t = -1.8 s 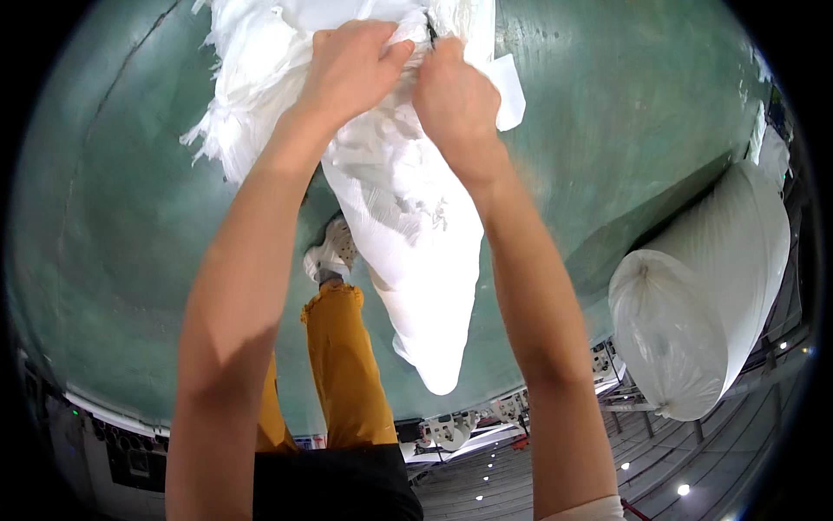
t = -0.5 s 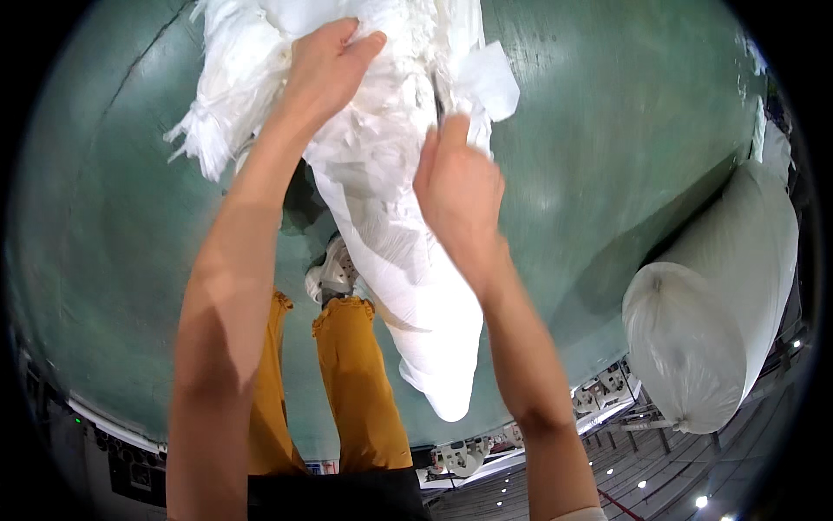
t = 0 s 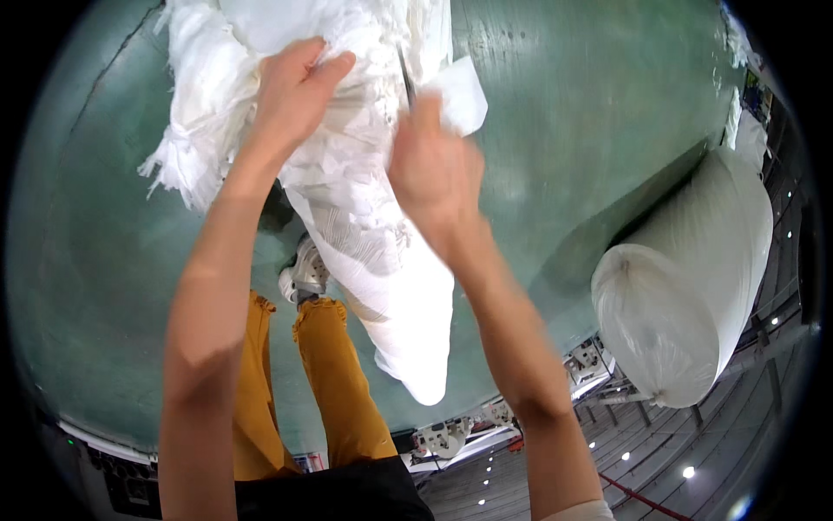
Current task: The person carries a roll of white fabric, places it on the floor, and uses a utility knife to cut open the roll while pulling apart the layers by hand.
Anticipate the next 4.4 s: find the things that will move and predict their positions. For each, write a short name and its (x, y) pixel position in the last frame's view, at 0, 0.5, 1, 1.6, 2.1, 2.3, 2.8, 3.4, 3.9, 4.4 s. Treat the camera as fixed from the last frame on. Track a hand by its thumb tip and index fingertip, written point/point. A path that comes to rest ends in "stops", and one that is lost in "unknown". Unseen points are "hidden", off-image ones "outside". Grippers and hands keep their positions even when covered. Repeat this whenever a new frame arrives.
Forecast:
utility knife: (409, 86) (402, 13) (412, 31) (415, 146) (402, 131) (409, 40) (411, 198) (414, 197) (400, 150) (401, 170)
long roll of white fabric: (358, 163) (370, 164) (364, 181) (351, 163) (359, 131) (351, 133) (379, 134) (358, 145) (349, 134) (366, 133)
left hand: (351, 54)/(323, 68) (365, 44)/(332, 63) (372, 42)/(342, 60) (357, 64)/(327, 76) (341, 57)/(320, 75) (356, 55)/(341, 66) (358, 73)/(342, 63) (351, 84)/(321, 65) (340, 89)/(319, 71) (366, 81)/(327, 55)
right hand: (402, 117)/(421, 110) (399, 70)/(415, 63) (406, 89)/(424, 75) (410, 164)/(425, 162) (410, 168)/(412, 154) (410, 91)/(421, 78) (415, 224)/(420, 218) (413, 215)/(418, 199) (404, 177)/(409, 171) (408, 195)/(412, 183)

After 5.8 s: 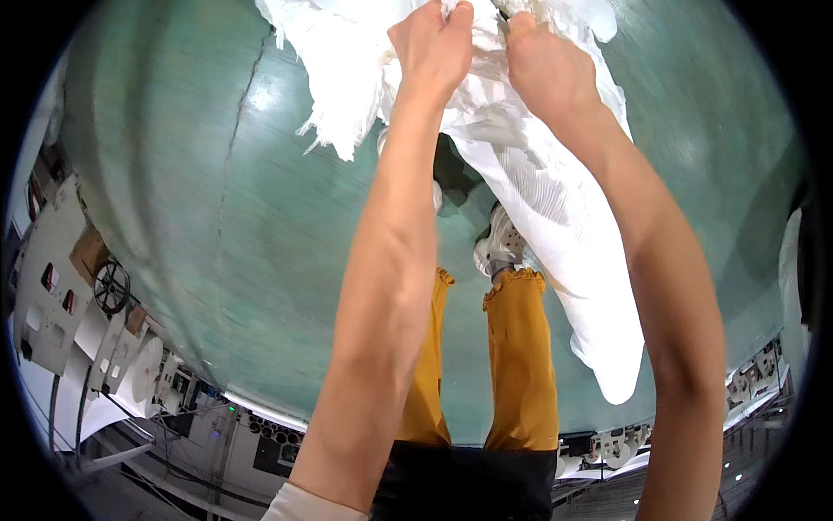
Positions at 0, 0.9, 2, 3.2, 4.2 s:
utility knife: (502, 16) outside (546, 42) (577, 54) (585, 131)
long roll of white fabric: (514, 143) (587, 146) (538, 160) (577, 180) (570, 183)
left hand: (467, 10)/(457, 20) (549, 30)/(527, 13) (508, 56)/(495, 40) (554, 133)/(546, 111) (556, 143)/(548, 119)
right hand: (527, 51)/(532, 41) outside/(579, 4) (562, 71)/(570, 68) (581, 79)/(593, 83) (588, 155)/(597, 150)

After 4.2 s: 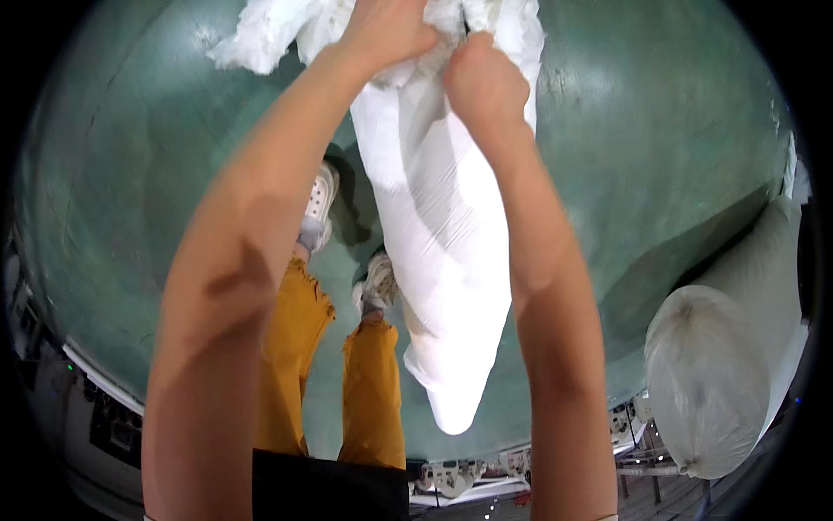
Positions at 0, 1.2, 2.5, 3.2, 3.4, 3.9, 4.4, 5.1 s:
utility knife: (466, 26) (476, 110) (509, 209) (505, 275) (499, 279) (497, 307) (495, 328) (483, 365)
long roll of white fabric: (436, 169) (502, 224) stops
left hand: (427, 24)/outside (293, 410)/(278, 383) (328, 407)/(313, 382) (324, 434)/(311, 412) (320, 424)/(310, 405) (341, 443)/(329, 427) (373, 443)/(361, 430) (370, 451)/(361, 440)
right hand: (461, 49)/(475, 55) (472, 136)/(488, 140) (508, 234)/(517, 235) (499, 290)/(510, 293) (494, 295)/(505, 297) (494, 321)/(502, 320) (489, 340)/(498, 339) (478, 371)/(485, 372)

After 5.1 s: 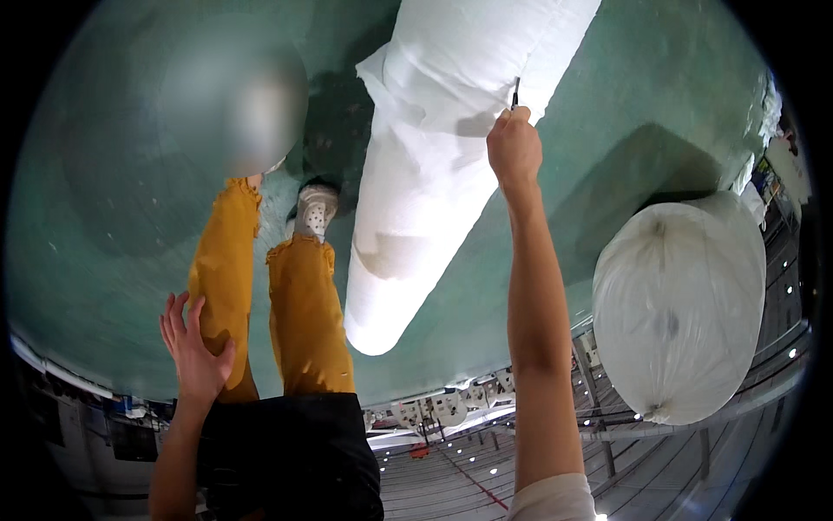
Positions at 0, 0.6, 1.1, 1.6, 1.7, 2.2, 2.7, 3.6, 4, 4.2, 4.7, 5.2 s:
utility knife: (515, 98) (451, 200) (431, 256) (411, 273) (412, 275) (402, 293) (393, 310) (361, 368) (373, 380) (366, 369) (471, 319) (547, 190)
left hand: (224, 340)/(199, 300) (267, 362)/(249, 341) (264, 377)/(248, 360) (287, 378)/(274, 365) (287, 380)/(274, 368) (269, 379)/(259, 365) (267, 387)/(259, 377) (270, 385)/(262, 376) (244, 385)/(233, 374) (223, 370)/(209, 357) (183, 384)/(174, 377) unknown
right hand: (502, 112)/(512, 122) (445, 213)/(453, 218) (424, 265)/(430, 269) (406, 283)/(413, 282) (406, 286)/(413, 285) (398, 301)/(404, 303) (390, 318)/(394, 319) (359, 376)/(359, 377) (368, 383)/(366, 383) (362, 375)/(360, 374) (462, 331)/(459, 324) (531, 191)/(518, 220)

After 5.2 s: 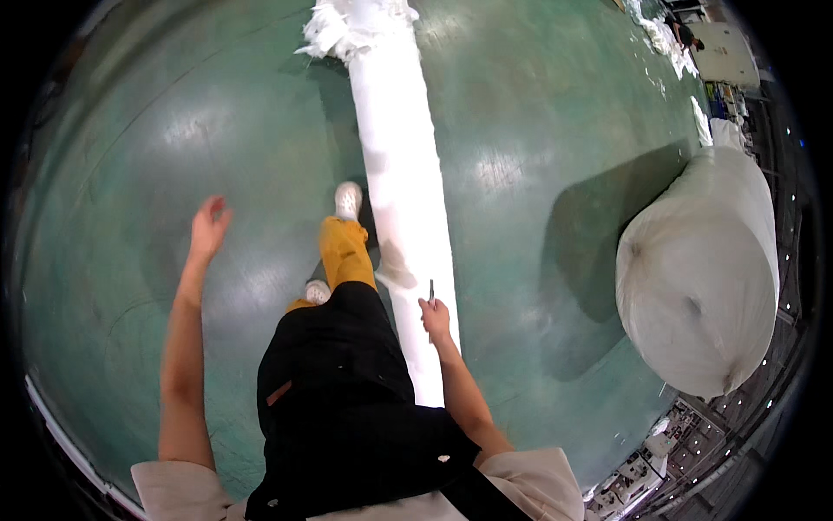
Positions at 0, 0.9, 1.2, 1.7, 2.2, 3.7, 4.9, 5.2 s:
utility knife: (431, 294) (422, 60) (416, 40) (418, 38) (400, 57) (395, 48) (405, 74) (396, 53)
long roll of white fabric: (406, 189) (394, 83) (390, 83) (391, 80) (383, 74) (385, 85) stops
left hand: (232, 213)/(225, 199) (385, 45)/(390, 32) (383, 54)/(383, 47) (387, 49)/(388, 44) (382, 48)/(385, 45) (386, 50)/(385, 49) (382, 55)/(380, 54) (383, 56)/(381, 54)
right hand: (425, 296)/(429, 305) (406, 62)/(419, 69) (408, 40)/(419, 44) (402, 48)/(421, 46) (399, 61)/(402, 67) (393, 57)/(399, 58) (401, 78)/(408, 80) (393, 59)/(399, 60)

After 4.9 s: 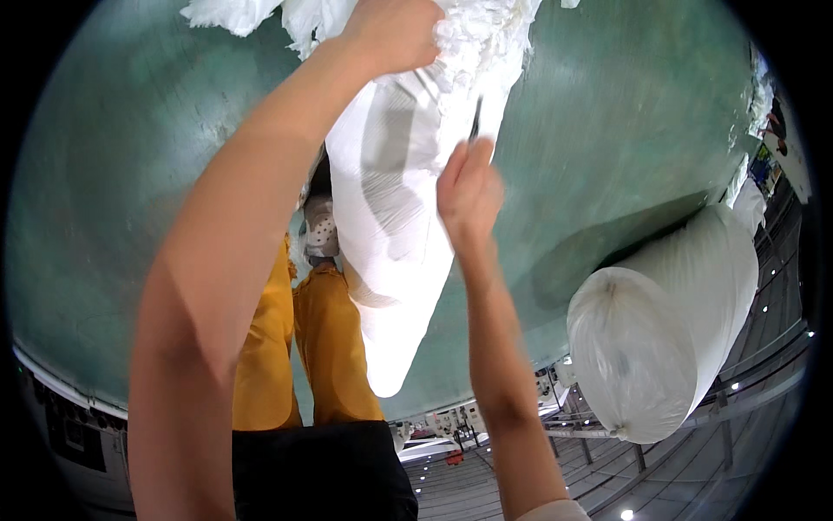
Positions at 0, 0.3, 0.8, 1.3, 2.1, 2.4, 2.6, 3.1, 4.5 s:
utility knife: (474, 128) (472, 44) (465, 73) (450, 194) (459, 23) (438, 191) (434, 174) (463, 37) (470, 69)
long roll of white fabric: (397, 163) (400, 159) (393, 159) (408, 157) (407, 148) (418, 140) (425, 135) (408, 162) (420, 164)
left hand: (429, 43)/(424, 29) (431, 51)/(427, 36) (419, 55)/(422, 41) (423, 50)/(426, 37) (414, 51)/(427, 31) (416, 52)/(432, 28) (408, 49)/(418, 19) (411, 47)/(426, 28) (425, 77)/(427, 62)
right hand: (458, 144)/(472, 150) (456, 63)/(473, 71) (451, 107)/(466, 111) (443, 206)/(452, 211) (458, 63)/(473, 62) (431, 207)/(447, 204) (430, 197)/(443, 202) (451, 70)/(466, 71) (460, 87)/(474, 93)

